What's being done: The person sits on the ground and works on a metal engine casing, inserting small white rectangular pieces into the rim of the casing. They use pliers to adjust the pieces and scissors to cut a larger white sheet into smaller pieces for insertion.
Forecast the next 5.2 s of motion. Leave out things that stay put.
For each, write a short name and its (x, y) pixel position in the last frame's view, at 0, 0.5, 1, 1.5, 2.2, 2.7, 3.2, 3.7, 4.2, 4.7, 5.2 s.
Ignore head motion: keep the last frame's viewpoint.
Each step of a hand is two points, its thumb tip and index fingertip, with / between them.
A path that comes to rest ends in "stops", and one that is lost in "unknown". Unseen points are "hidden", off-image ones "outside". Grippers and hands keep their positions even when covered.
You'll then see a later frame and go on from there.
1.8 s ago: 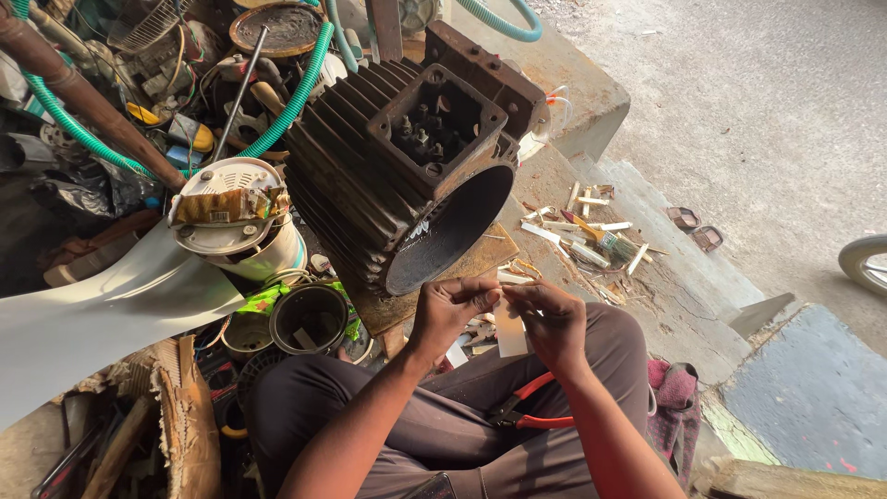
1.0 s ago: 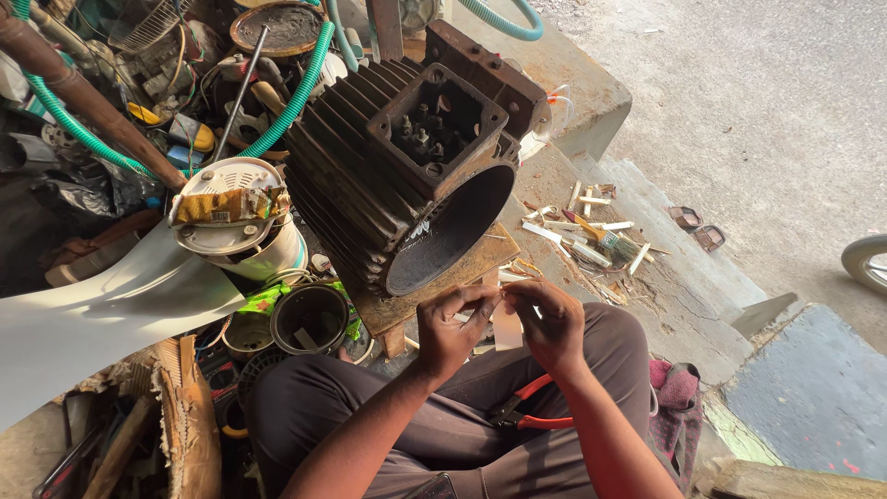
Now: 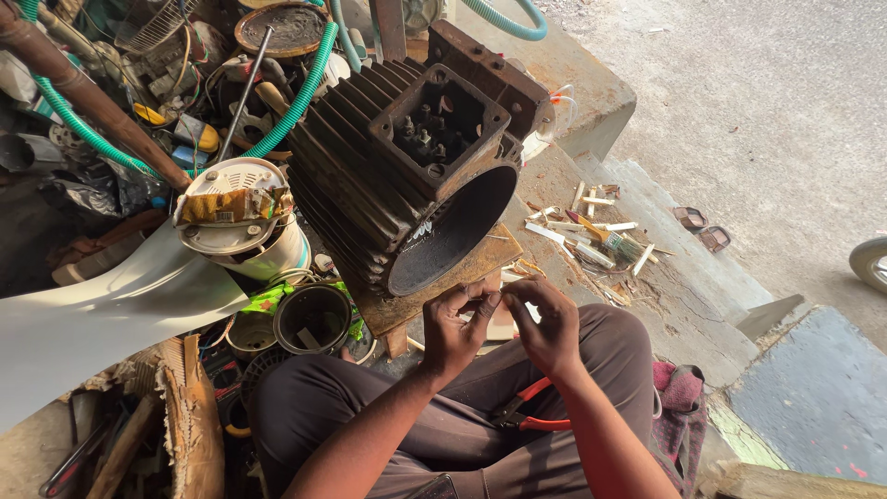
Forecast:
small translucent white rectangular piece: (500, 312) (497, 310) (493, 291) (496, 297) (489, 286) (488, 277) (487, 268) (486, 260) (478, 263) stops
red-handled pliers: (528, 412) (528, 412) (528, 412) (528, 412) (528, 412) (544, 402) (554, 377) (596, 307) (558, 266) (551, 266) (556, 260)
left hand: (495, 296)/(495, 291) (494, 299)/(496, 295) (497, 298)/(496, 297) (489, 297)/(490, 293) (480, 288)/(486, 278) (484, 275)/(485, 270) (496, 280)/(496, 264) (497, 290)/(493, 255) (479, 306)/(489, 264) (495, 300)/(487, 274) (491, 302)/(491, 270)
right hand: (506, 300)/(506, 294) (507, 300)/(508, 297) (505, 299)/(507, 295) (504, 300)/(504, 294) (505, 371)/(502, 357) (516, 423)/(509, 412) (516, 391)/(503, 368) (554, 291)/(549, 278) (539, 275)/(518, 256) (523, 278)/(510, 254) (528, 265)/(513, 248)

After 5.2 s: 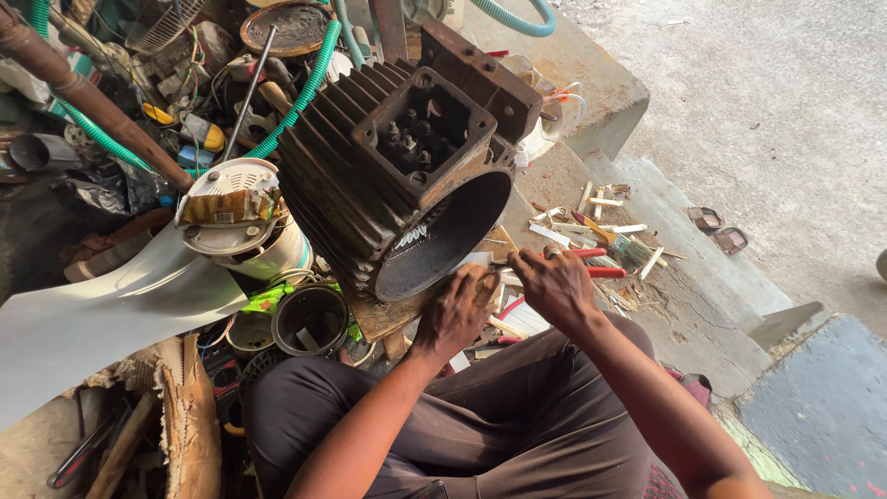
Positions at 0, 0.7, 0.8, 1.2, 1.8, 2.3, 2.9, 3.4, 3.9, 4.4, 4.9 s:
small translucent white rectangular piece: (478, 261) (476, 262) (476, 262) (475, 262) (478, 260) hidden hidden hidden hidden hidden (465, 273)
red-handled pliers: (557, 265) (553, 264) (553, 264) (551, 254) (554, 259) (556, 262) (557, 265) (557, 272) (558, 265) (557, 267) (555, 382)
left hand: (492, 305)/(493, 272) (489, 298)/(490, 271) (489, 300)/(491, 271) (484, 300)/(492, 264) (497, 296)/(484, 272) (501, 291)/(490, 249) (485, 287)/(489, 252) (493, 286)/(487, 252) (493, 290)/(485, 242) (493, 287)/(484, 242) (489, 291)/(500, 278)
right hand: (530, 268)/(515, 251) (523, 280)/(509, 251) (521, 280)/(508, 253) (517, 271)/(509, 243) (518, 278)/(507, 248) (522, 276)/(510, 250) (520, 278)/(510, 251) (522, 283)/(509, 259) (521, 278)/(509, 253) (520, 288)/(509, 260) (512, 386)/(509, 381)

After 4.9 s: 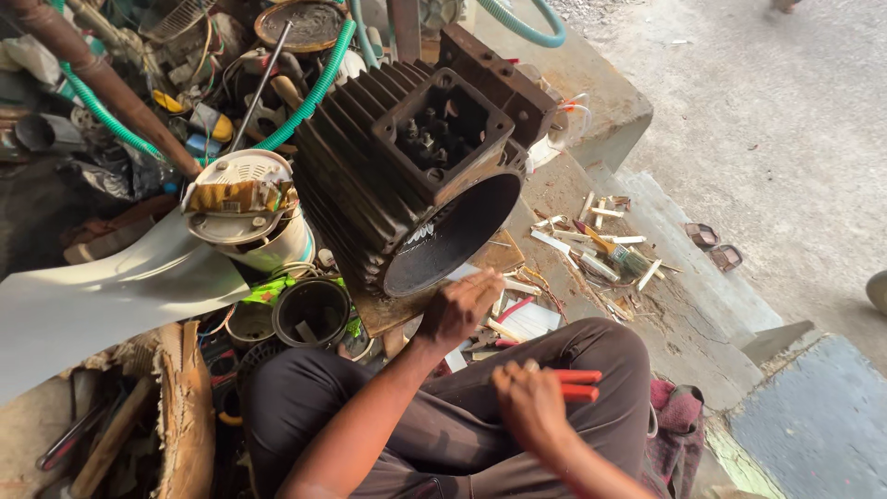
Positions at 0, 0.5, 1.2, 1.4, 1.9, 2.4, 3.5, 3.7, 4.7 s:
small translucent white rectangular piece: (466, 274) (484, 290) (488, 289) (488, 289) (489, 303) (487, 295) hidden hidden hidden
red-handled pliers: (550, 387) (496, 432) stops
left hand: (488, 293)/(500, 281) (481, 292)/(471, 292) (483, 285)/(482, 281) (487, 290)/(484, 280) (479, 294)/(478, 295) (479, 285)/(479, 288) (393, 277)/(366, 284) (396, 275)/(369, 281) (381, 270)/(353, 257)
right hand: (507, 390)/(504, 384) (510, 354)/(529, 328) (495, 303)/(505, 263) (505, 308)/(506, 267) (489, 322)/(488, 284) (489, 312)/(489, 279) (449, 230)/(448, 225) stops

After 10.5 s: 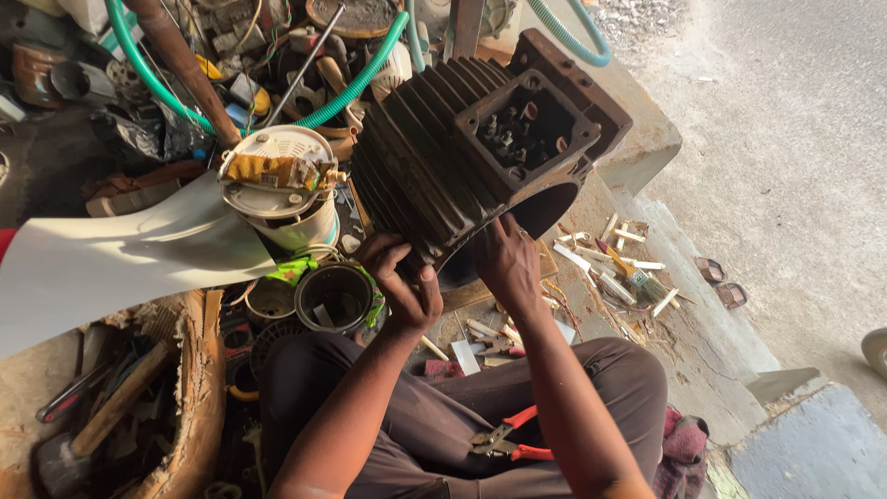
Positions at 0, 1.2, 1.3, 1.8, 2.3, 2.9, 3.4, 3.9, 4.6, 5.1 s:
left hand: (429, 267)/(406, 242) (425, 281)/(399, 244) (410, 281)/(384, 239) (406, 275)/(380, 233) (398, 275)/(373, 231) (313, 195)/(348, 171) (362, 104)/(369, 107) (377, 123)/(382, 127) (369, 133)/(372, 137) (365, 137)/(368, 140)
right hand: (481, 236)/(487, 219) (484, 239)/(490, 229) (487, 241)/(492, 238) (483, 242)/(486, 231) (484, 233)/(484, 228) (472, 232)/(479, 225) (464, 238)/(467, 218) (464, 246)/(467, 230) (473, 254)/(471, 237) (467, 249)/(468, 236)

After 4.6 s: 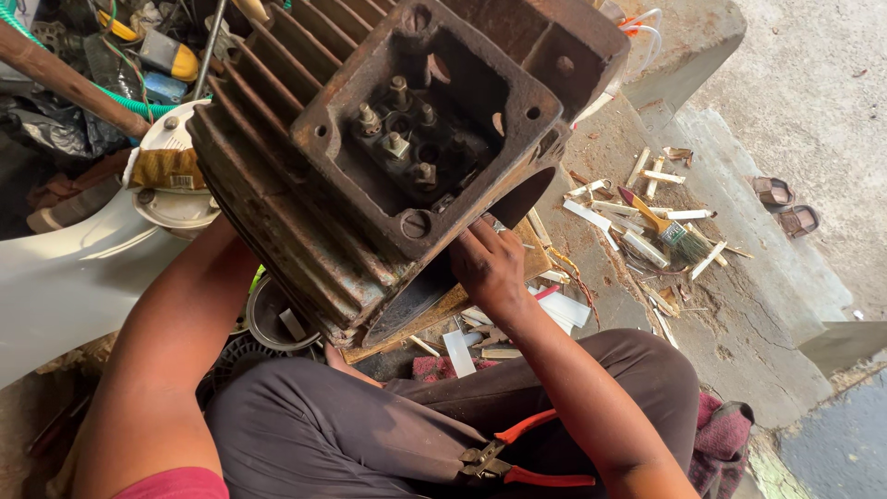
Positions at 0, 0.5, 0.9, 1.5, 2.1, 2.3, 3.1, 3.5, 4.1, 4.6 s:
small translucent white rectangular piece: hidden hidden hidden hidden hidden hidden (482, 250) (471, 364) (473, 324) (516, 278)
left hand: (323, 88)/(331, 90) (319, 94)/(327, 96) (322, 93)/(328, 95) (321, 96)/(327, 99) (320, 93)/(324, 96) (320, 93)/(325, 97) (149, 155)/(163, 152) (462, 394)/(439, 326) (484, 368)/(477, 360) (528, 323)/(508, 281)
right hand: (455, 238)/(448, 220) (445, 236)/(442, 223) (446, 238)/(444, 222) (445, 241)/(443, 220) (435, 244)/(441, 220) (435, 246)/(449, 216) (511, 294)/(521, 290) (519, 382)/(525, 369) (506, 365)/(502, 356) (726, 364)/(725, 364)

